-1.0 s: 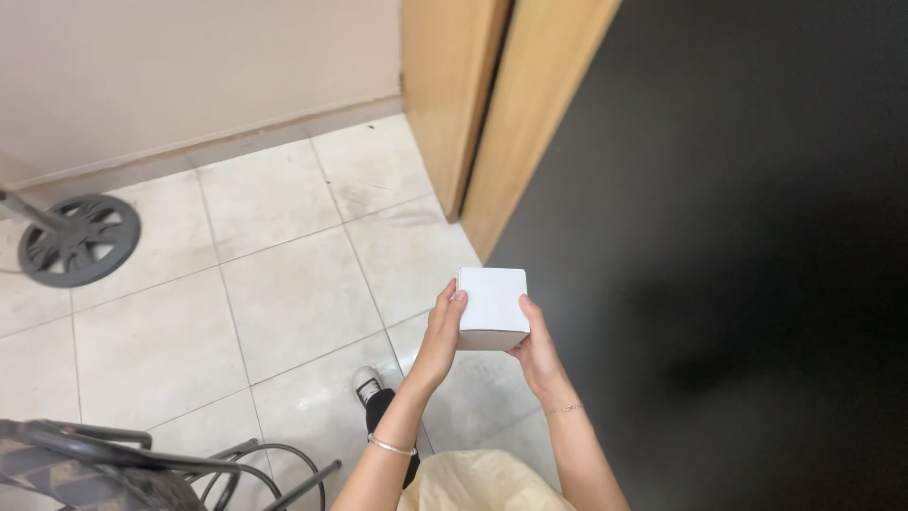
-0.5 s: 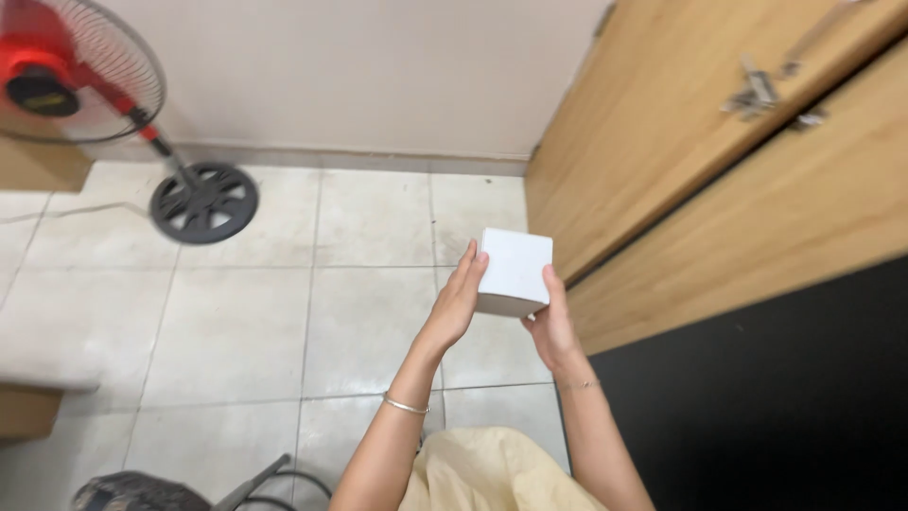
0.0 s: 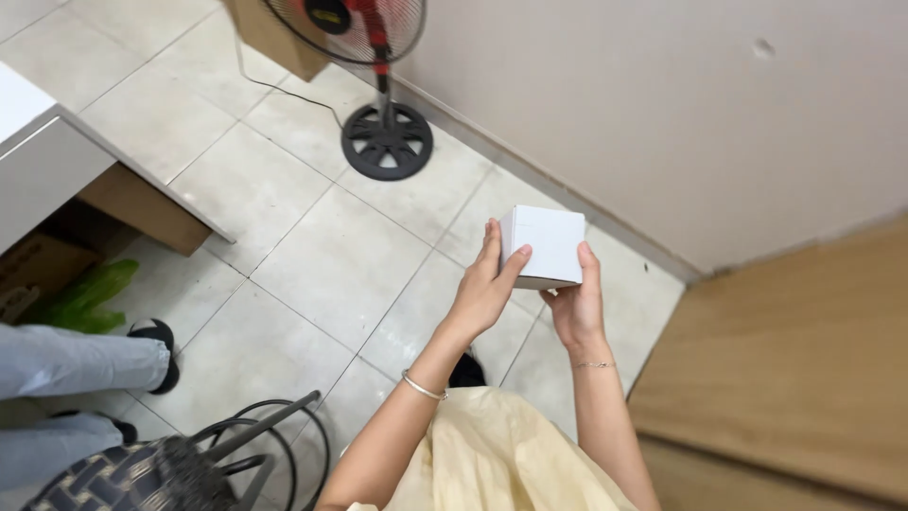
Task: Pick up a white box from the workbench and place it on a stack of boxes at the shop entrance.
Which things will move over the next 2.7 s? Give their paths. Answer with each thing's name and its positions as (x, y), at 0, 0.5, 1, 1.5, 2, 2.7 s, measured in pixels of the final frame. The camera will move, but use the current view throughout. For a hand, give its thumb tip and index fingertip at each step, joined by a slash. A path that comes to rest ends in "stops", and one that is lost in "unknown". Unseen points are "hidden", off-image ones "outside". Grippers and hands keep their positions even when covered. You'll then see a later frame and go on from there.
small white box: (545, 248) (431, 117) outside outside outside outside
left hand: (527, 250)/(492, 222) (448, 140)/(387, 82) (228, 13)/outside outside outside outside
right hand: (589, 248)/(563, 237) (460, 94)/(441, 116) (236, 17)/outside outside outside outside

